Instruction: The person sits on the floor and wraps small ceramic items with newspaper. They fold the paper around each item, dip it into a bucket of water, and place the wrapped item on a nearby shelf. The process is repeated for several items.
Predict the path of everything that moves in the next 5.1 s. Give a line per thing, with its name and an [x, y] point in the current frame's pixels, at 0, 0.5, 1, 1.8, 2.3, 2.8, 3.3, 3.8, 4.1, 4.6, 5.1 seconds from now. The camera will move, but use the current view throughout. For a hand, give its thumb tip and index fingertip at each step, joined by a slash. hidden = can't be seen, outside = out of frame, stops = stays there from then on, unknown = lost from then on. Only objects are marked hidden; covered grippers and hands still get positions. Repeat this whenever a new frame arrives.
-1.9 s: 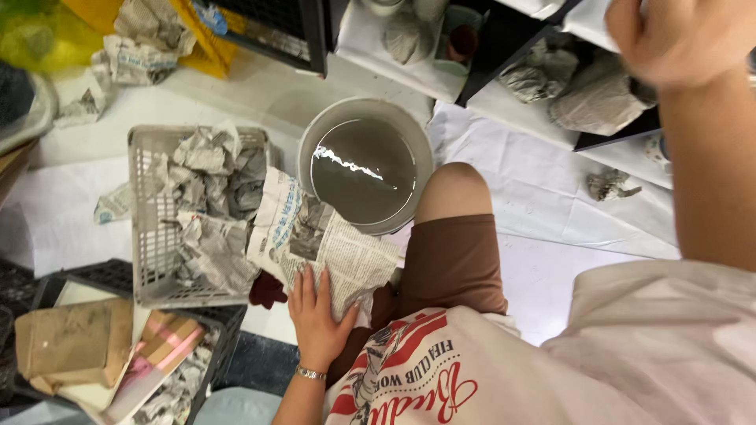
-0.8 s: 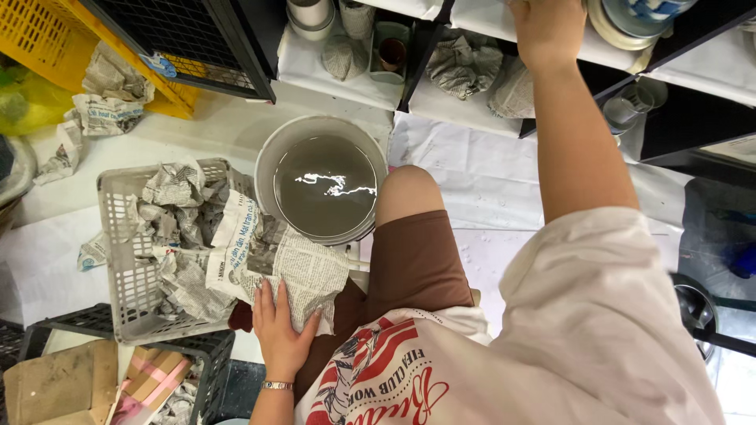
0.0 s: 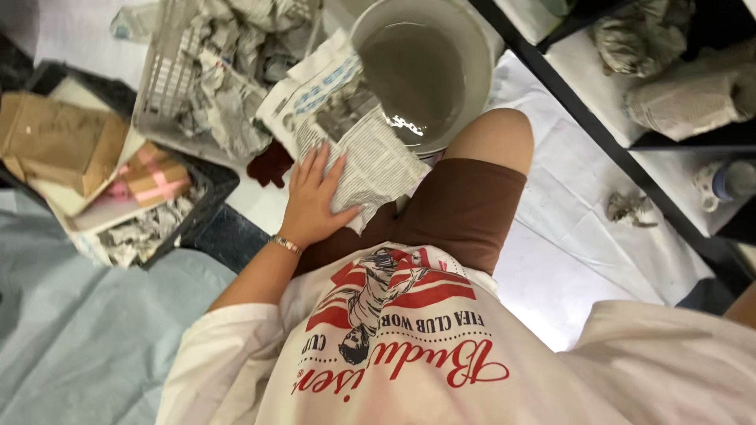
blue and white ceramic cup: [529, 153] [393, 171] [351, 189] [338, 165] [346, 179] [353, 176] [345, 159] hidden hidden hidden hidden
newspaper sheet with blue headline: [343, 130] [322, 146] [326, 139] [320, 133] [331, 132] [336, 142] [340, 141] [341, 147] [338, 139] [329, 149] [340, 141]
left hand: [358, 211]/[342, 157] [325, 227]/[327, 157] [350, 239]/[354, 194] [350, 216]/[348, 144] [348, 215]/[334, 147] [355, 238]/[344, 157] [357, 186]/[343, 157] [366, 191]/[340, 148] [354, 165]/[327, 132] [311, 141]/[295, 116] [344, 176]/[305, 142]
right hand: [653, 107]/[676, 89] [420, 196]/[418, 180] [368, 218]/[363, 210] [367, 201]/[361, 190] [359, 201]/[364, 199] [381, 181]/[381, 194] [368, 163]/[369, 175] [364, 144]/[363, 137] [364, 197]/[349, 142] [346, 177]/[327, 119] [360, 144]/[363, 117]

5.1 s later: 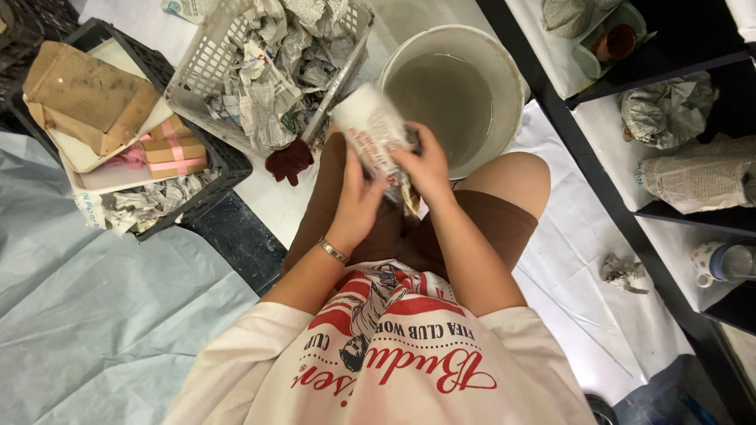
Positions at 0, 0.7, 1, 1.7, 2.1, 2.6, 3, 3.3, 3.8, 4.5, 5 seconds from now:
newspaper sheet with blue headline: [378, 142] [413, 185] [416, 195] [419, 174] [417, 201] [433, 244] [417, 226] [410, 221] [415, 215] [413, 211] [415, 207]
left hand: [376, 177]/[344, 136] [400, 195]/[420, 182] [408, 220]/[409, 140] [417, 247]/[422, 173] [423, 265]/[438, 204] [414, 291]/[449, 232] [420, 265]/[436, 187] [423, 260]/[437, 183] [426, 246]/[429, 173] [427, 247]/[430, 173] [437, 245]/[427, 162]
right hand: [396, 150]/[403, 124] [451, 153]/[419, 145] [445, 179]/[413, 176] [441, 254]/[460, 216] [433, 271]/[436, 247] [443, 242]/[428, 211] [431, 296]/[430, 239] [402, 274]/[412, 228] [409, 269]/[416, 214] [407, 252]/[430, 230] [415, 253]/[407, 214]

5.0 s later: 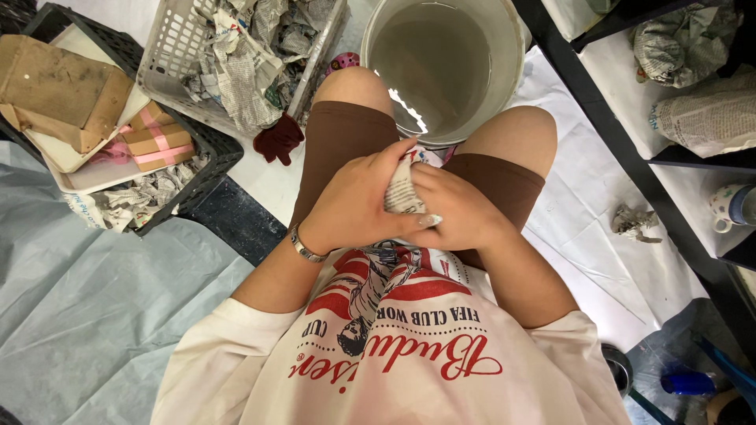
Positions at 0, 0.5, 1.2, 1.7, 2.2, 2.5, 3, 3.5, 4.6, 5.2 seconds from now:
blue and white ceramic cup: hidden [453, 208] [415, 196] [410, 207] [407, 210] [409, 209] [406, 218] [405, 216] [344, 158] [341, 159]
newspaper sheet with blue headline: [405, 189] [453, 219] [415, 204] [413, 206] [407, 218] [407, 217] [412, 216] [407, 226] [345, 153] [342, 152]
left hand: [429, 229]/[414, 139] [398, 245]/[438, 162] [423, 210]/[399, 131] [426, 224]/[425, 158] [402, 168]/[404, 117] [414, 201]/[382, 144] [416, 213]/[412, 160] [413, 234]/[421, 173] [357, 171]/[338, 110] [359, 176]/[344, 111]
right hand: [409, 238]/[397, 196] [494, 196]/[447, 155] [450, 197]/[433, 161] [446, 197]/[423, 185] [436, 218]/[417, 196] [439, 224]/[419, 198] [432, 225]/[425, 204] [424, 215]/[417, 180] [361, 156]/[347, 142] [361, 161]/[348, 146]

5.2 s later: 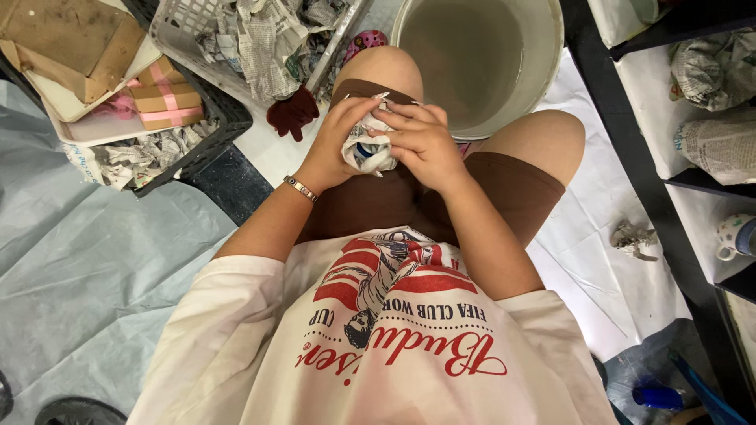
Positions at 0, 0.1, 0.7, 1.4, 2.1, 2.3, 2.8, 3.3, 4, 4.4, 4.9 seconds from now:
newspaper sheet with blue headline: [369, 142] [368, 140] [364, 137] [360, 134] [390, 145] [387, 141] [367, 135] [385, 132] [396, 168] [415, 169] [412, 159]
left hand: [383, 169]/[378, 100] [384, 172]/[378, 101] [385, 169]/[375, 101] [374, 136]/[352, 91] [401, 153]/[397, 98] [406, 151]/[400, 105] [400, 152]/[407, 100] [395, 168]/[406, 138] [359, 137]/[406, 119] [380, 128]/[411, 114] [400, 145]/[415, 132]
right hand: [386, 154]/[375, 136] [385, 151]/[377, 137] [375, 141]/[372, 125] [380, 170]/[372, 122] [405, 157]/[418, 95] [430, 134]/[425, 95] [470, 124]/[437, 90] [466, 133]/[450, 89] [377, 205]/[425, 128] [392, 208]/[438, 131] [392, 213]/[403, 190]

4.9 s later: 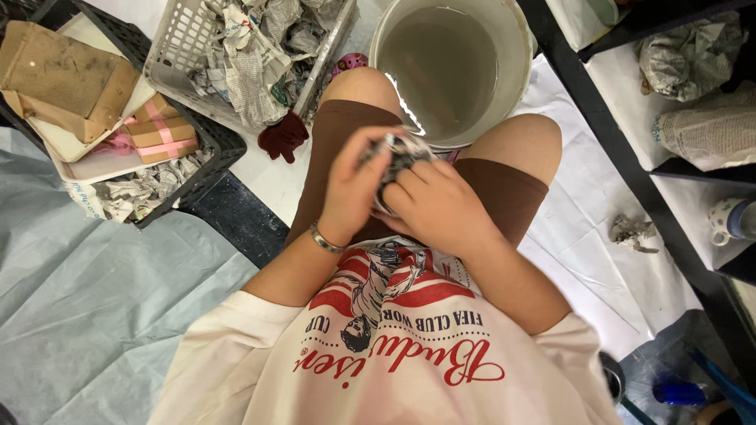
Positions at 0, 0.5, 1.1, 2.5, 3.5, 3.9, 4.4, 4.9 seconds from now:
newspaper sheet with blue headline: [398, 163] [404, 174] [395, 165] [432, 183] hidden hidden outside outside
crumpled newspaper sheet with red and yellow print: [252, 78] [252, 78] [252, 78] [252, 78] [252, 78] [252, 78] [252, 78] [241, 99]
left hand: [384, 150]/[398, 137] [400, 166]/[413, 155] [381, 152]/[403, 140] [414, 143]/[436, 117] [398, 151]/[393, 103] [401, 147]/[398, 100] [373, 124]/[367, 92] [285, 138]/[280, 132]
right hand: [385, 217]/[393, 193] [386, 231]/[389, 209] [388, 221]/[393, 189] [418, 223]/[459, 144] outside outside [500, 118]/[507, 112] [508, 190]/[511, 182]

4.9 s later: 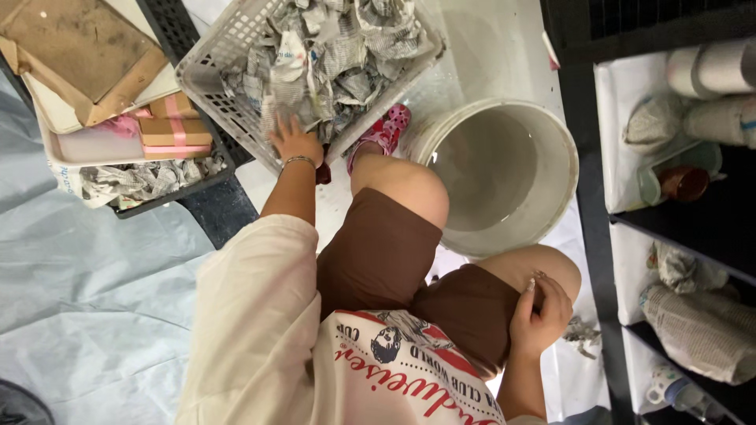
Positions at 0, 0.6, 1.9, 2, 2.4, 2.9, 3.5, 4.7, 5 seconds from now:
crumpled newspaper sheet with red and yellow print: [287, 85] [233, 65] [446, 205] [439, 207] [441, 201] [448, 194] [466, 191] [420, 199] [431, 185]
small torn newspaper scrap: hidden hidden hidden hidden hidden hidden hidden [648, 170] [494, 173]
left hand: [318, 138]/[315, 129] [247, 116]/[236, 99] [384, 179]/[373, 135] [385, 175]/[386, 137] [366, 171]/[362, 131] [414, 231]/[400, 156] [430, 164]/[440, 139] [425, 202]/[432, 194] [436, 186]/[431, 192]
right hand: [530, 285]/[536, 279] [534, 283]/[538, 279] [488, 224]/[484, 203] [483, 224]/[479, 204] [505, 216]/[499, 204] [466, 232]/[462, 231] [461, 242]/[462, 224] [650, 188]/[663, 163] [510, 180]/[519, 157]

